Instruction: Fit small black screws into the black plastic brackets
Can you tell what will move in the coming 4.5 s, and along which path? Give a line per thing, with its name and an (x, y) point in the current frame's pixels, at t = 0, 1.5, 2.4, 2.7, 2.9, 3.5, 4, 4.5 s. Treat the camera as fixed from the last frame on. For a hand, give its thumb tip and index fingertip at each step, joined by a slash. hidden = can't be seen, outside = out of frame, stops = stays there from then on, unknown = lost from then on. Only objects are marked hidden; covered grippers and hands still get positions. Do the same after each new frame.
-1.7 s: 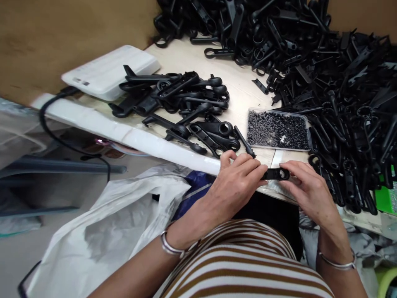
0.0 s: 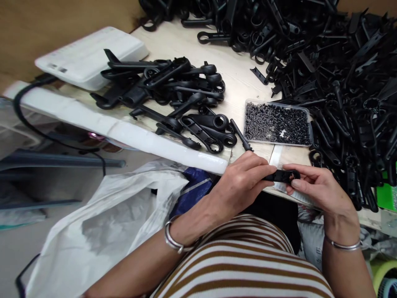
black plastic bracket with ring end: (282, 175) (275, 167) stops
small black screw: hidden hidden hidden hidden hidden (291, 142) (292, 148) (290, 151)
left hand: (272, 177)/(276, 171) (252, 129)/(254, 141) (266, 129)/(263, 139) (265, 130)/(264, 142) (268, 128)/(268, 137) (282, 139)/(284, 136) (288, 150)/(291, 149) (282, 151)/(289, 153)
right hand: (288, 182)/(280, 167) (296, 133)/(294, 139) (298, 142)/(293, 144) (294, 144)/(288, 145) (294, 144)/(290, 143) (292, 145)/(291, 141) (291, 153)/(292, 149) (289, 156)/(291, 151)

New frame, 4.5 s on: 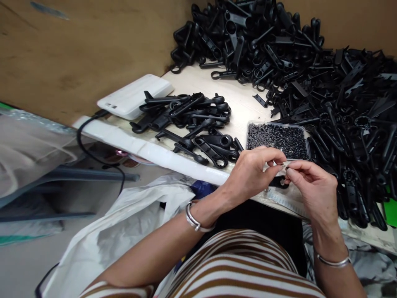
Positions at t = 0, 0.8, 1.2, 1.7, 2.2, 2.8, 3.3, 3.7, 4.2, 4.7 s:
small black screw: (286, 166) (286, 167) (284, 168) (294, 175) (284, 186) hidden hidden hidden hidden hidden
left hand: (279, 165)/(285, 168) (281, 168)/(285, 170) (279, 169)/(285, 169) (275, 179)/(280, 174) (269, 188)/(270, 190) (267, 189)/(269, 191) (268, 189)/(269, 192) (268, 186)/(270, 190) (272, 188)/(274, 190) (277, 194)/(277, 194)
right hand: (285, 170)/(287, 165) (287, 171)/(284, 168) (287, 173)/(282, 172) (294, 177)/(292, 178) (287, 190)/(284, 191) (281, 187)/(280, 192) (284, 186)/(283, 194) (286, 186)/(282, 193) (285, 187)/(293, 172) (282, 188)/(285, 176)

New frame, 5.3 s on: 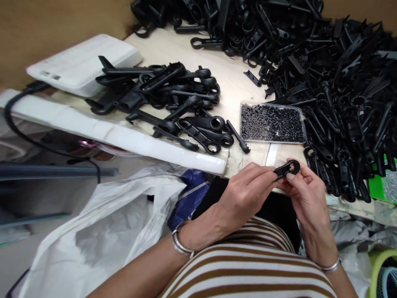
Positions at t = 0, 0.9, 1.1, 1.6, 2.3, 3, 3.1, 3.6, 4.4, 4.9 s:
black plastic bracket with ring end: (284, 171) (339, 169) (333, 168) (333, 168) hidden hidden hidden hidden hidden hidden
black plastic bracket with ring end: (218, 137) (218, 137) (225, 141) (244, 150) (271, 164) (269, 173) (272, 170) (271, 167) stops
left hand: (280, 180)/(281, 181) (252, 164)/(266, 160) (236, 149)/(255, 144) (241, 144)/(253, 149) (271, 165)/(274, 164) (260, 172)/(265, 172) (265, 172)/(270, 168) (267, 171)/(274, 161) (266, 170)/(270, 161) (266, 169)/(270, 160)
right hand: (284, 172)/(287, 162) (340, 167)/(340, 148) (339, 166)/(336, 150) (343, 167)/(341, 155) (284, 173)/(283, 159) (283, 178)/(282, 168) (284, 177)/(282, 168) (289, 174)/(286, 168) (285, 173)/(279, 166) (279, 170)/(271, 167)

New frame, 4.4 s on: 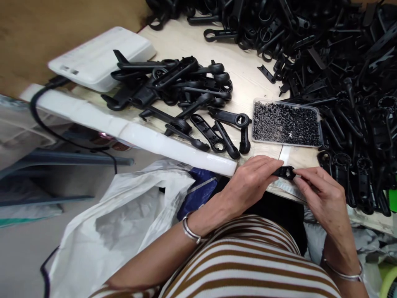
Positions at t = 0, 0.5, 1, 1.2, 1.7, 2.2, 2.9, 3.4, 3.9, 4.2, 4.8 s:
left hand: (277, 174)/(283, 165) (278, 173)/(283, 164) (277, 174)/(283, 164) (277, 174)/(283, 164) (278, 175)/(282, 166) (276, 175)/(282, 165) (280, 171)/(292, 166) (260, 123)/(259, 135) (266, 125)/(262, 137) (269, 125)/(266, 136) (306, 163)/(301, 161)
right hand: (297, 179)/(292, 171) (291, 175)/(283, 171) (290, 174)/(283, 169) (293, 174)/(285, 169) (291, 176)/(285, 177) (292, 179)/(287, 184) (309, 153)/(301, 149) (301, 135)/(296, 139) (300, 135)/(296, 140) (301, 132)/(294, 131) (315, 163)/(314, 154)

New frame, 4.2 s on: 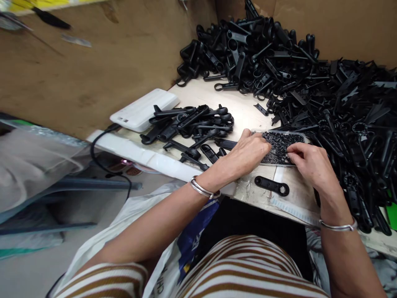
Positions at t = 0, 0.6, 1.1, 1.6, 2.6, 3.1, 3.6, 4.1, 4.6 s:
small black screw: hidden (297, 179) (294, 184) (291, 190) (287, 188) (288, 188) (294, 194) (286, 190) hidden
left hand: (263, 149)/(261, 158) (290, 181)/(286, 179) (292, 187)/(288, 185) (290, 191)/(284, 183) (290, 193)/(284, 188) (283, 191)/(289, 192) (266, 187)/(274, 185) (266, 195)/(274, 192) (266, 194)/(274, 193)
right hand: (291, 154)/(285, 153) (298, 181)/(299, 173) (301, 189)/(296, 188) (291, 195)/(291, 188) (290, 191)/(287, 190) (288, 194)/(282, 192) (298, 196)/(295, 199) (288, 195)/(286, 196) (284, 193)/(284, 202)

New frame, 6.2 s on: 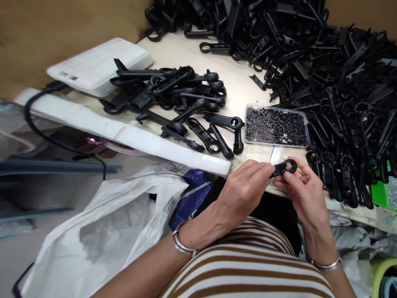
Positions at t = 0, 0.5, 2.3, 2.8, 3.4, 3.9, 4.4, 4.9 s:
black plastic bracket with ring end: (238, 141) (238, 141) (232, 127) (282, 166) (283, 167) (279, 164) (280, 163) (269, 169)
left hand: (272, 174)/(277, 175) (274, 176)/(280, 175) (233, 151)/(240, 146) (265, 193)/(273, 188) (273, 179)/(278, 167) (271, 178)/(273, 166) (271, 176)/(273, 165) (277, 188)/(278, 177)
right hand: (283, 170)/(288, 160) (282, 167)/(285, 159) (326, 181)/(326, 170) (295, 160)/(291, 151) (291, 162)/(292, 152) (288, 168)/(294, 152) (289, 167)/(293, 154) (275, 167)/(266, 164)

